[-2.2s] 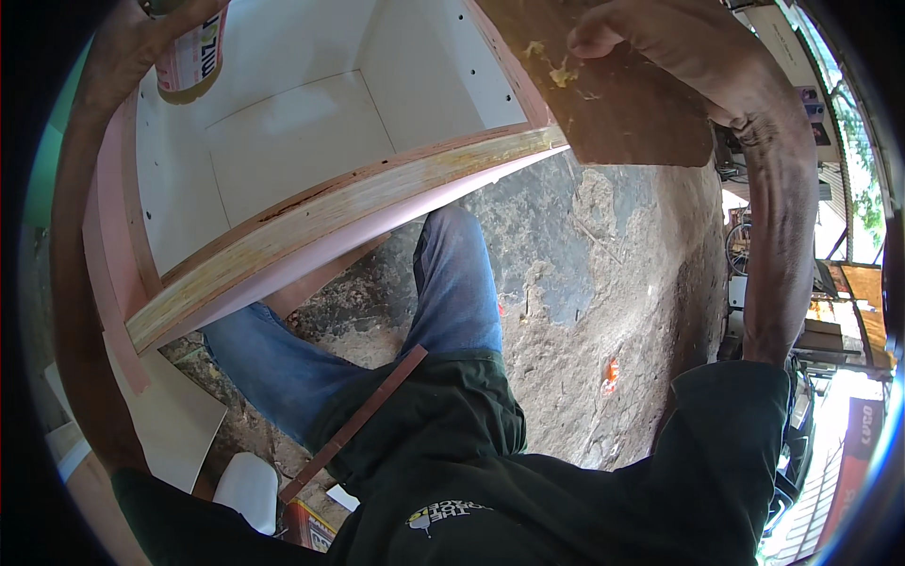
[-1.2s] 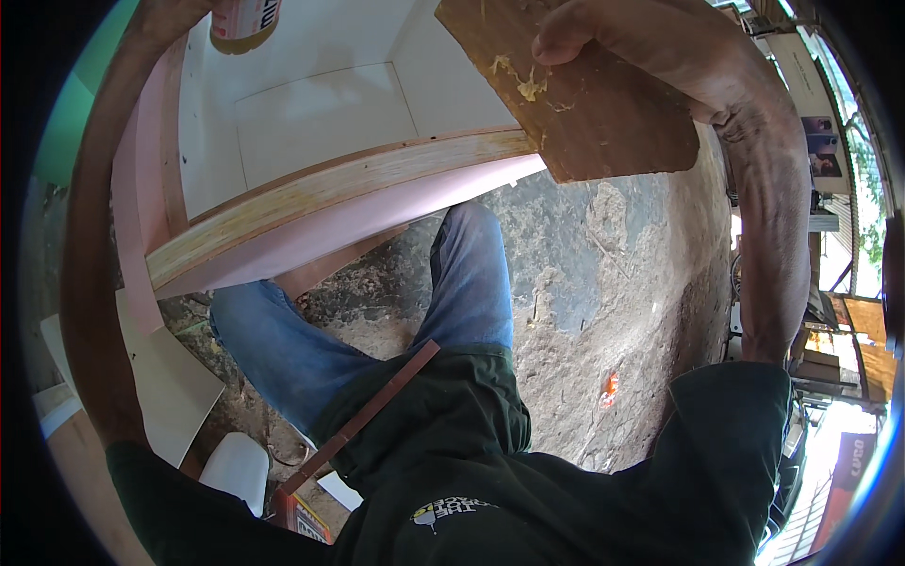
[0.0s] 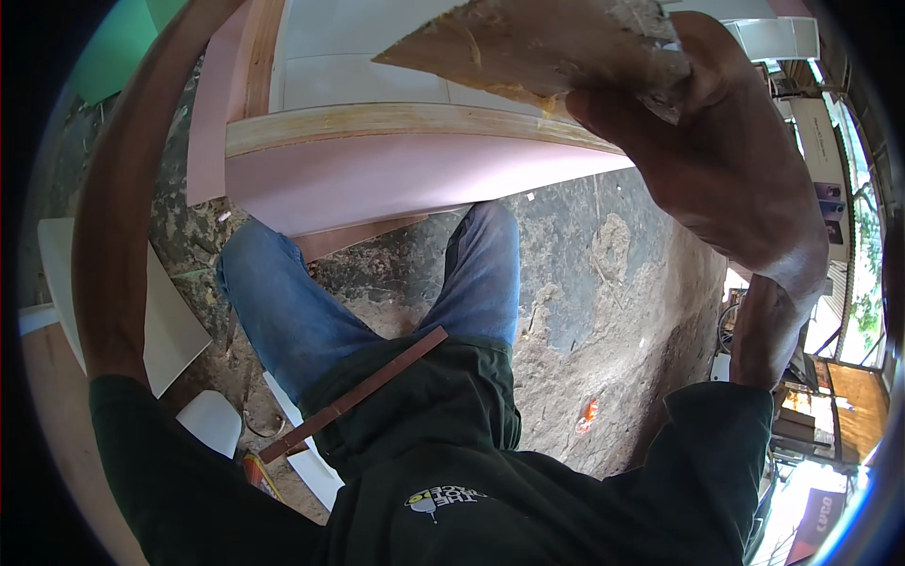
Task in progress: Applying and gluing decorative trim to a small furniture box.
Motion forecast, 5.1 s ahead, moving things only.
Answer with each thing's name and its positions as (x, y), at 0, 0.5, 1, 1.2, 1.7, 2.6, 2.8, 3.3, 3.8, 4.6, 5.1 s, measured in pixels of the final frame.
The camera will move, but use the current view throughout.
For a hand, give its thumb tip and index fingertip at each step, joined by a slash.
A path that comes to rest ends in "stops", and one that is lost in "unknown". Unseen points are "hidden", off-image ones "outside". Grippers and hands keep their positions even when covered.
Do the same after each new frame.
brown wood-grain glue spreader: (544, 50) (524, 70) (506, 170) (597, 175) (502, 180) (427, 179) (401, 227) (682, 171) (593, 165) (475, 123) (415, 71)
right hand: (558, 112)/(568, 77) (583, 117)/(594, 76) (542, 182)/(495, 155) (599, 217)/(542, 190) (569, 166)/(500, 131) (476, 193)/(429, 108) (460, 235)/(408, 158) (683, 180)/(676, 149) (592, 172)/(602, 97) (485, 130)/(497, 29) (502, 88)/outside

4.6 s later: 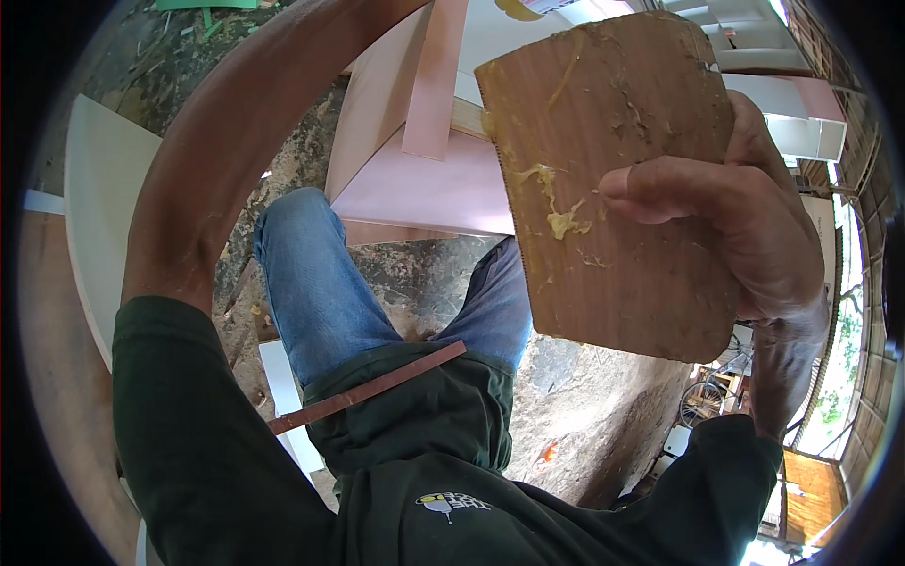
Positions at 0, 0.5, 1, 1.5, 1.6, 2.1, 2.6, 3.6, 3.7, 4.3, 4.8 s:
brown wood-grain glue spreader: (615, 187) (612, 140) (614, 193) (562, 194) (548, 225) (588, 150) (580, 157) (580, 198) (575, 194) (583, 209) (564, 206)
plastic bottle of glue: (534, 6) outside (543, 1) outside outside outside outside outside outside stops
right hand: (632, 198)/(645, 123) (659, 179)/(663, 95) (625, 209)/(581, 162) (603, 225)/(583, 161) (577, 249)/(562, 186) (596, 203)/(561, 121) (593, 223)/(534, 147) (596, 259)/(550, 212) (591, 252)/(543, 204) (602, 253)/(565, 216) (584, 250)/(539, 219)

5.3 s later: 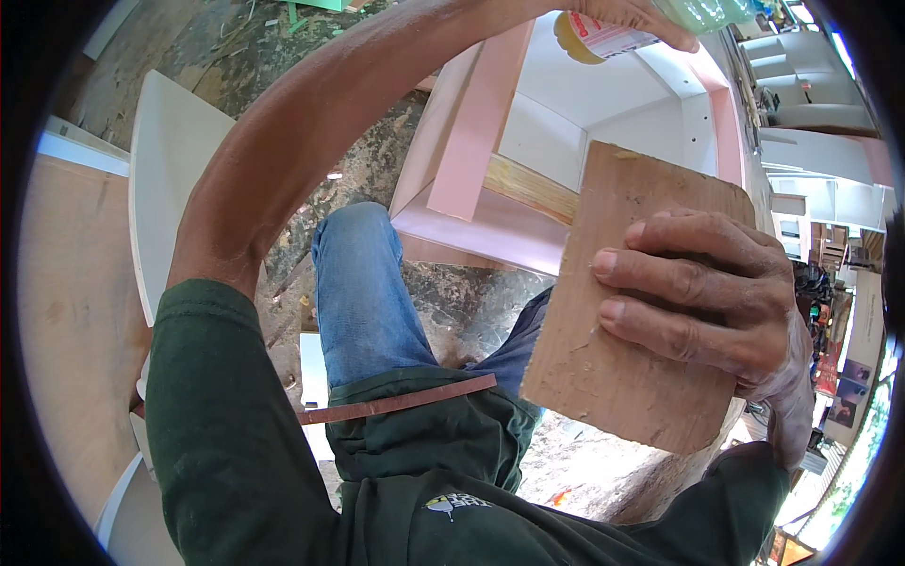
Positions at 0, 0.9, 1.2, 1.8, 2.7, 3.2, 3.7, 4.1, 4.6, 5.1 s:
brown wood-grain glue spreader: (639, 294) (609, 241) (626, 249) (630, 254) (619, 204) (628, 188) (640, 195) (643, 217) (618, 224) (729, 305)
plastic bottle of glue: (651, 20) (656, 15) (654, 14) (654, 19) (654, 13) (654, 10) (654, 14) (656, 16) (649, 26) (590, 44)
right hand: (645, 354)/(614, 311) (626, 286)/(569, 230) (645, 286)/(588, 227) (627, 304)/(576, 253) (641, 256)/(564, 187) (652, 253)/(581, 174) (644, 244)/(583, 189) (639, 254)/(559, 195) (628, 292)/(573, 241) (720, 344)/(709, 308)

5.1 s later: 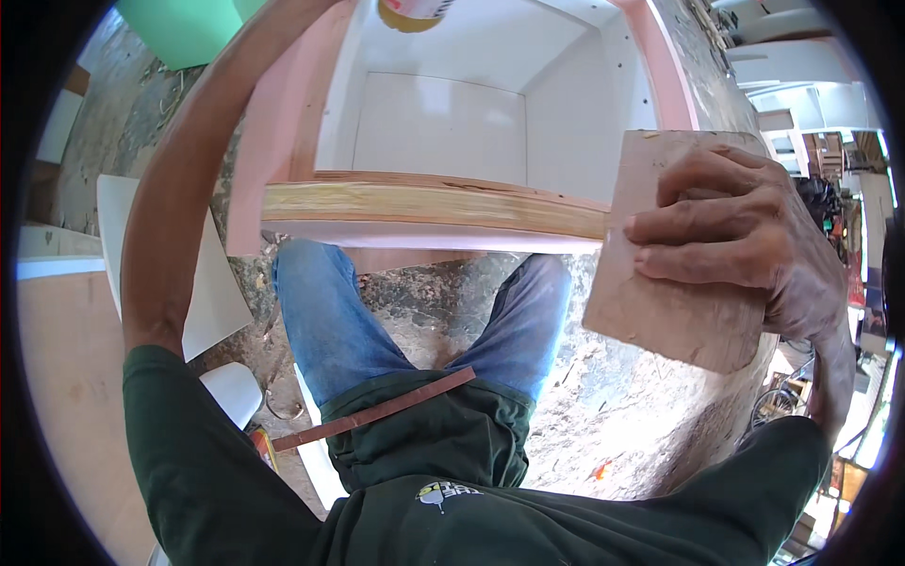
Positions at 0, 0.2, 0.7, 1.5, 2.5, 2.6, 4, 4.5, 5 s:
brown wood-grain glue spreader: (682, 248) (720, 263) (736, 260) (528, 210) (478, 99) (471, 109) (732, 225) (733, 229) (735, 250)
plastic bottle of glue: (417, 8) outside outside outside outside outside outside outside outside
right hand: (684, 299)/(650, 259) (716, 291)/(702, 254) (743, 247)/(753, 216) (521, 173)/(520, 139) (478, 31)/(466, 33) (483, 34)/(469, 35) (741, 217)/(739, 184) (734, 220)/(740, 212) (744, 254)/(759, 220)

